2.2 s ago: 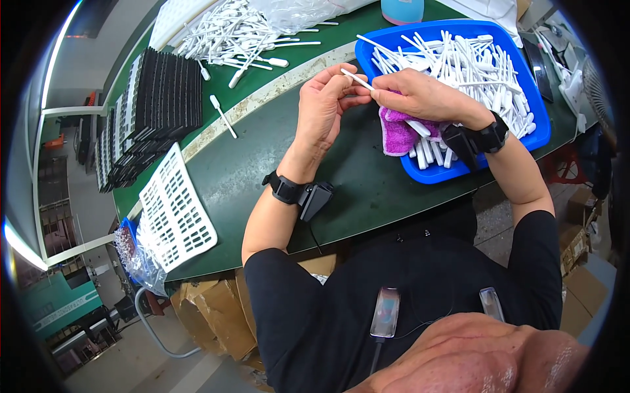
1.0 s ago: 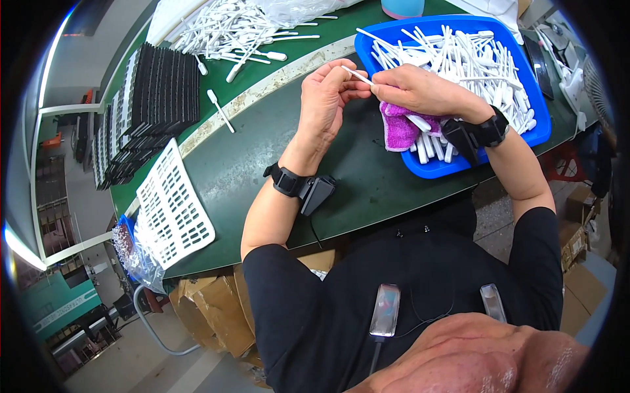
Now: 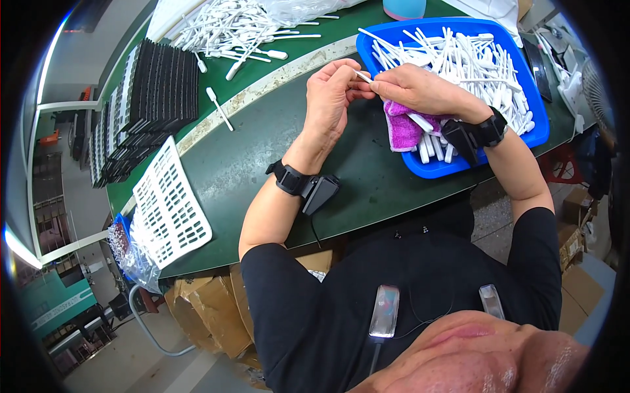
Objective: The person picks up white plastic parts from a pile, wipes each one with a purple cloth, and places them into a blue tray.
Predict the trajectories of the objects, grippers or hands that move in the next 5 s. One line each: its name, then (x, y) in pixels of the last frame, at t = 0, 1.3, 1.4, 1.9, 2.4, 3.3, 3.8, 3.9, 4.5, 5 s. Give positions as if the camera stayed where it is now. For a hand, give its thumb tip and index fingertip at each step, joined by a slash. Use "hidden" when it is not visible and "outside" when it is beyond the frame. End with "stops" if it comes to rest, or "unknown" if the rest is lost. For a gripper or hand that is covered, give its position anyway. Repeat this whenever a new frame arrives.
purple cloth: (407, 128) (404, 119) (404, 121) (404, 120) (403, 119) (401, 117) (400, 123) (396, 121) (439, 36) (406, 103)
white plastic part: (387, 95) (389, 85) (389, 87) (387, 83) (385, 89) (385, 84) (371, 83) (372, 79) (333, 68) (345, 40)
left hand: (352, 71)/(360, 67) (341, 57)/(353, 51) (344, 58)/(356, 54) (346, 59)/(354, 50) (349, 66)/(354, 57) (351, 61)/(355, 50) (332, 53)/(346, 48) (337, 52)/(353, 47) (298, 47)/(315, 41) (313, 19)/(333, 16)

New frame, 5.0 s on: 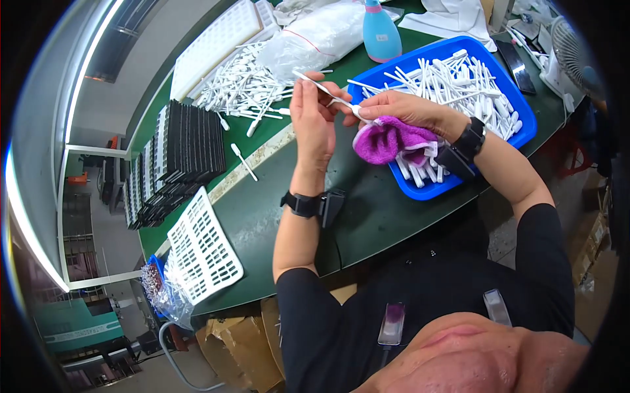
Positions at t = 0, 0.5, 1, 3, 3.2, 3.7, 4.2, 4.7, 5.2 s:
purple cloth: (392, 140) (394, 147) (393, 119) (374, 94) (374, 101) (398, 92) (405, 101) (424, 60) (392, 76)
white plastic part: (335, 98) (343, 105) (324, 96) (370, 47) hidden hidden hidden (426, 109) hidden
left hand: (307, 85)/(322, 78) (318, 87)/(334, 81) (314, 83)/(327, 80) (374, 103)/(381, 103) (366, 105)/(380, 108) (394, 114)/(397, 125) (349, 99)/(346, 92) (387, 140)/(392, 147) (385, 122)/(383, 121)
right hand: (362, 114)/(353, 131) (364, 123)/(361, 137) (376, 76)/(364, 96) (380, 67)/(366, 68) (380, 67)/(365, 71) (395, 76)/(380, 76) (390, 116)/(372, 98) (402, 65)/(397, 41) (393, 48)/(387, 52)

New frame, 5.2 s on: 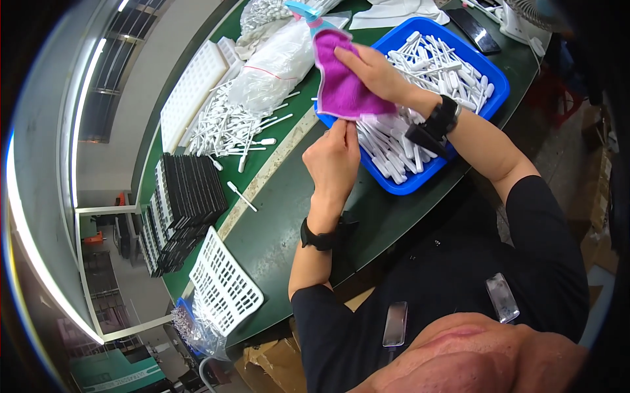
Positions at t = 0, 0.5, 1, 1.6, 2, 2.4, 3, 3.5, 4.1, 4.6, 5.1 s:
purple cloth: (346, 81) (421, 34) (363, 48) (347, 77) (340, 84) (351, 96) (320, 94) (334, 108) (344, 92) (337, 110) (355, 121)
white plastic part: (241, 196) (241, 196) (234, 202) (260, 174) (309, 123) (301, 121) hidden hidden (283, 70) (301, 79) (320, 89)
left hand: (351, 127)/(350, 126) (346, 105)/(346, 103) (257, 155)/(254, 161) (251, 148)/(251, 147) (308, 102)/(314, 97) (294, 101)/(303, 98) (327, 98)/(335, 99) (317, 116)/(314, 113) (290, 98)/(289, 93) (307, 100)/(306, 93) (307, 98)/(317, 99)
right hand: (337, 54)/(336, 59) outside/(400, 2) (366, 31)/(353, 37) (349, 51)/(337, 51) (342, 55)/(331, 53) (347, 70)/(332, 86) (334, 76)/(319, 91) (331, 102)/(328, 101) (333, 77)/(327, 84) (336, 108)/(327, 99) (353, 87)/(341, 104)

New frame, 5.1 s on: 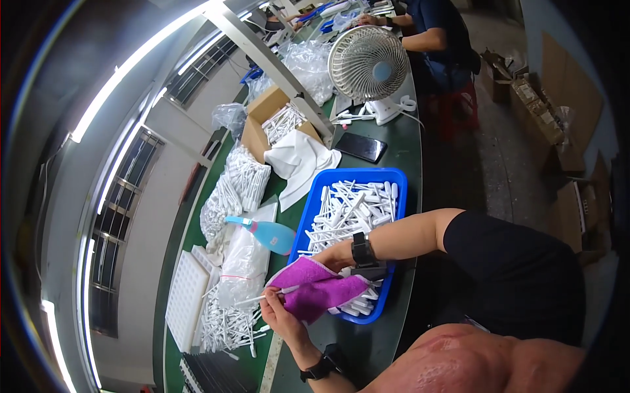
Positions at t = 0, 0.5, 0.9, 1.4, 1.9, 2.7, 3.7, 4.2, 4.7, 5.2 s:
purple cloth: (313, 290) (289, 279) (281, 281) (309, 238) (322, 177) (312, 216) (307, 230) (305, 229) (303, 258) (290, 272)
white plastic part: (268, 296) (267, 258) (291, 262) (325, 268) hidden hidden hidden hidden hidden hidden
white plastic part: (251, 340) (251, 340) (251, 340) (251, 340) (251, 340) (246, 314) (262, 298) (259, 294) hidden hidden
left hand: (273, 290)/(281, 288) (292, 288)/(287, 288) (302, 282)/(294, 284) (334, 272)/(346, 282) (341, 273)/(339, 292) (254, 330)/(264, 329) (265, 305)/(281, 311) (265, 302)/(282, 302) (312, 275)/(322, 278) (314, 284)/(311, 292)
right hand: (298, 269)/(298, 282) (278, 271)/(276, 283) (291, 282)/(274, 276) (298, 214)/(293, 225) (318, 156)/(304, 165) (303, 193)/(289, 199) (294, 203)/(281, 211) (291, 213)/(277, 219) (287, 245)/(284, 252) (278, 254)/(279, 268)

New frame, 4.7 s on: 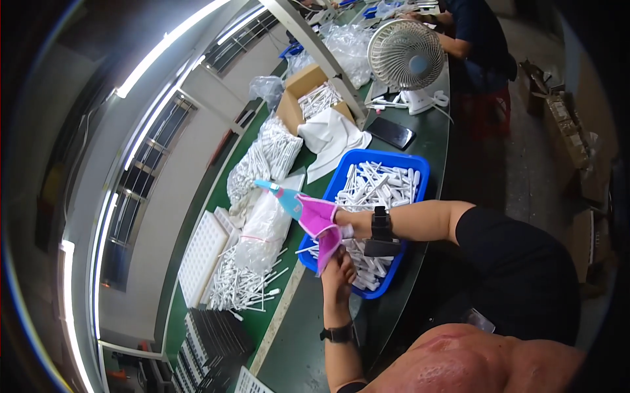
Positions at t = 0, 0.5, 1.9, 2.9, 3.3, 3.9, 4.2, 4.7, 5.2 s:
purple cloth: (321, 228) (307, 239) (348, 197) (323, 200) (324, 206) (328, 204) (330, 202) (322, 226) (310, 248)
white plastic part: hidden hidden hidden (275, 288) (268, 299) (269, 281) (270, 279) hidden hidden
left hand: (327, 245)/(336, 250) (327, 254)/(324, 262) (272, 259)/(281, 251) (279, 284)/(274, 295) (276, 305)/(280, 308) (278, 295)/(280, 288) (279, 294)/(282, 286) (336, 252)/(341, 253) (326, 257)/(317, 264)
right hand: (308, 213)/(304, 220) (299, 221)/(297, 234) (344, 191)/(335, 198) (334, 202)/(326, 197) (345, 219)/(330, 201) (348, 207)/(336, 198) (339, 198)/(326, 200) (311, 215)/(303, 217) (300, 222)/(295, 232)

